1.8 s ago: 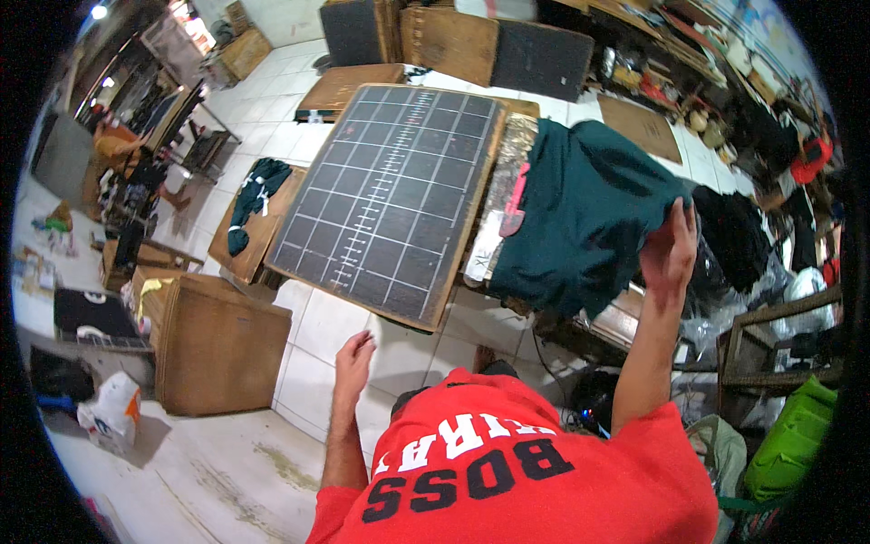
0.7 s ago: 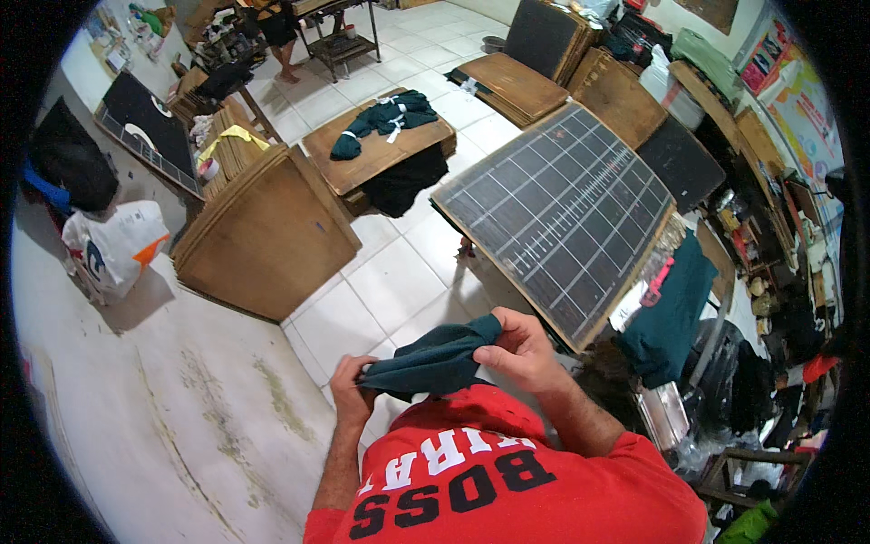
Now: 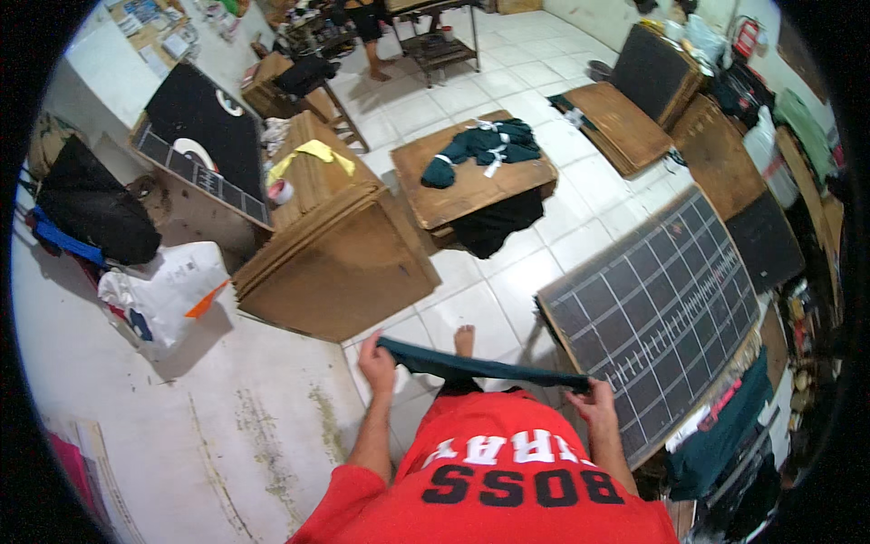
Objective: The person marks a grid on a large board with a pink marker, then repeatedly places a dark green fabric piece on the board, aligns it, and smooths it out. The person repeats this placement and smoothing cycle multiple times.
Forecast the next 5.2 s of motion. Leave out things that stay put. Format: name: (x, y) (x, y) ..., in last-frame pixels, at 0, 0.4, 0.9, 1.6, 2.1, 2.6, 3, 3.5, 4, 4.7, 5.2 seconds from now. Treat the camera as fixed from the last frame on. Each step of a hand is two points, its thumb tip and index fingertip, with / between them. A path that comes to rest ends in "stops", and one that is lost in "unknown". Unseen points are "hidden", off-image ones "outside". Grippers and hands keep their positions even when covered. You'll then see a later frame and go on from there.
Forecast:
dark green fabric shirt panel: (483, 370) (508, 326) (536, 303) (733, 261) (813, 244) (738, 269) (776, 229) (714, 273) (695, 286) (681, 301) (677, 311)
left hand: (376, 350)/(378, 331) (431, 267)/(442, 255) (481, 191)/(485, 187) (661, 46)/(664, 54) (704, 82)/(704, 89) (677, 168)/(676, 178) (715, 126)/(719, 136) (645, 202)/(641, 212) (603, 234)/(602, 244) (565, 255)/(563, 264) (553, 261)/(551, 269)
right hand: (584, 382)/(576, 381) (607, 387)/(595, 386) (593, 412)/(587, 414) unknown

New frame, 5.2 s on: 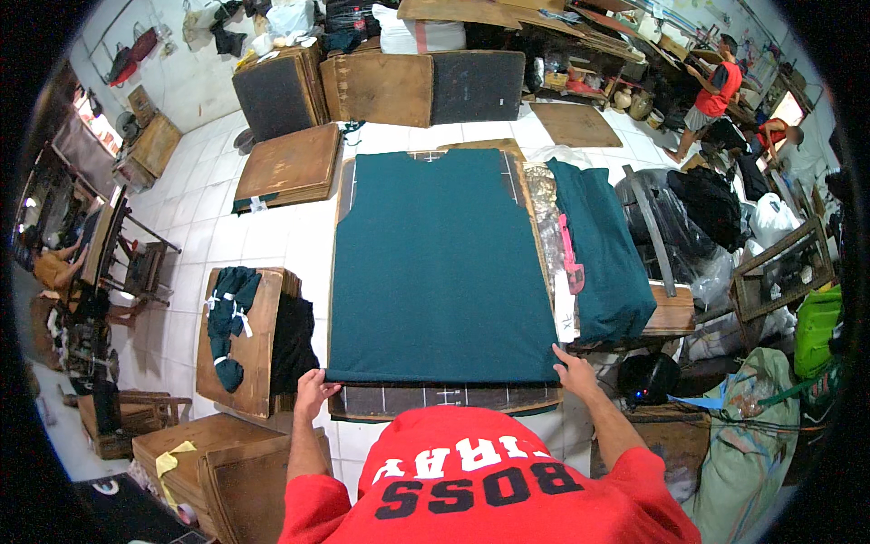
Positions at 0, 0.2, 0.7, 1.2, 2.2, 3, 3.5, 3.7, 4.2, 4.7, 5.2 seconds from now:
dark green fabric shirt panel: (438, 269) (437, 270) (436, 272) (439, 273) (438, 276) (437, 279) stops
left hand: (321, 369)/(328, 374) (323, 374)/(330, 378) (324, 379)/(330, 383) (324, 387)/(329, 389) (323, 393)/(330, 397) (324, 396)/(330, 400) (338, 402)/(326, 401) (332, 408)/(318, 401) (331, 415)/(318, 404) (341, 419)/(327, 415) (314, 406)/(306, 404)
right hand: (556, 367)/(554, 344) (557, 375)/(556, 351) (559, 380)/(557, 355) (558, 388)/(557, 363) (558, 395)/(557, 370) (558, 397)/(557, 371) (556, 401)/(574, 386) (557, 402)/(569, 390) (556, 406)/(568, 393) (556, 409)/(566, 391) (562, 340)/(563, 342)

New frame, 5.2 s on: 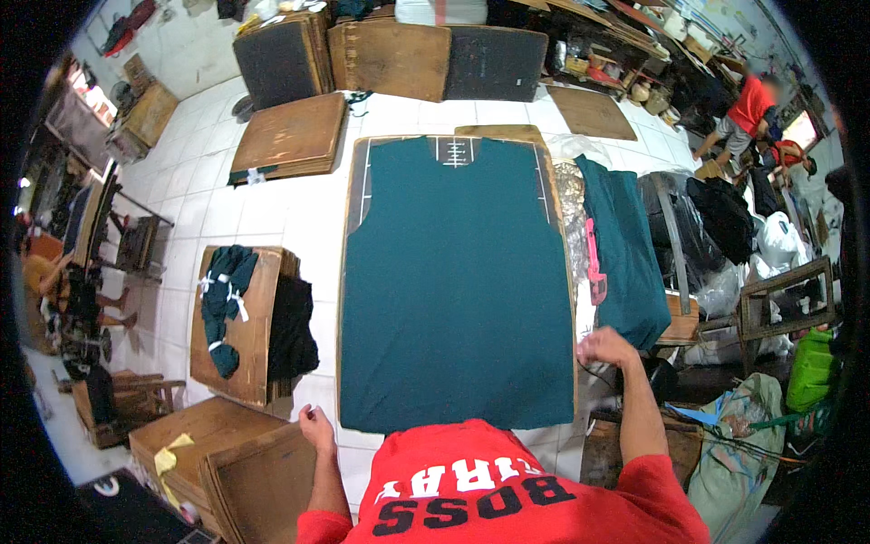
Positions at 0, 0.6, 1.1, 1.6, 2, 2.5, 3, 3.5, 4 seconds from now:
dark green fabric shirt panel: (457, 283) (455, 271) (455, 264) (454, 265) (451, 261) (447, 263) (443, 274) (451, 275) (440, 280)
left hand: (318, 406)/(309, 402) (388, 306)/(377, 288) (384, 315)/(372, 294) (383, 317)/(373, 296) (387, 314)/(376, 292) (394, 301)/(381, 282) (363, 328)/(346, 321) (360, 326)/(354, 326) (359, 374)/(349, 363)
right hand: (579, 351)/(579, 352) (529, 174)/(539, 163) (530, 164)/(534, 159) (534, 162)/(540, 162) (500, 178)/(509, 155) (388, 237)/(392, 209) (368, 301)/(361, 276) (388, 284)/(389, 257) (382, 331)/(377, 304)

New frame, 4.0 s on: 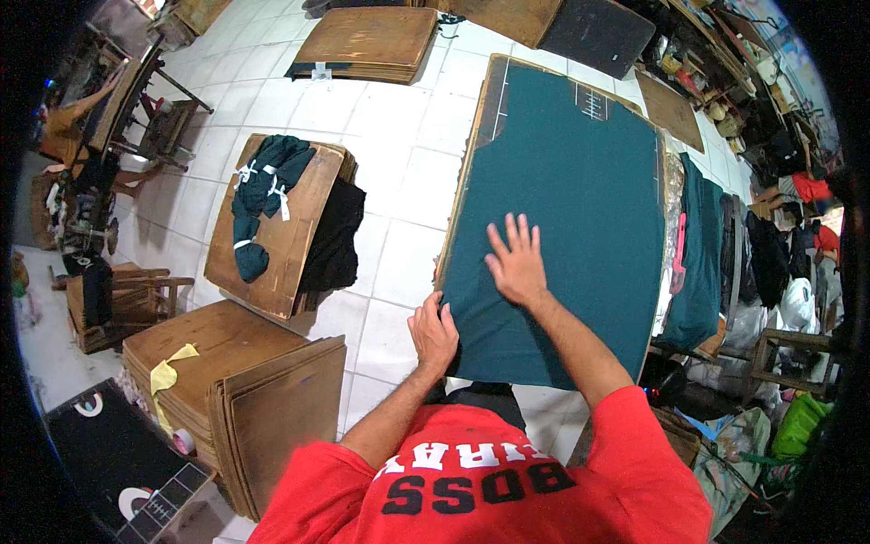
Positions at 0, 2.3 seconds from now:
dark green fabric shirt panel: (557, 224) (580, 236)
left hand: (447, 307)/(438, 291) (528, 386)/(547, 368)

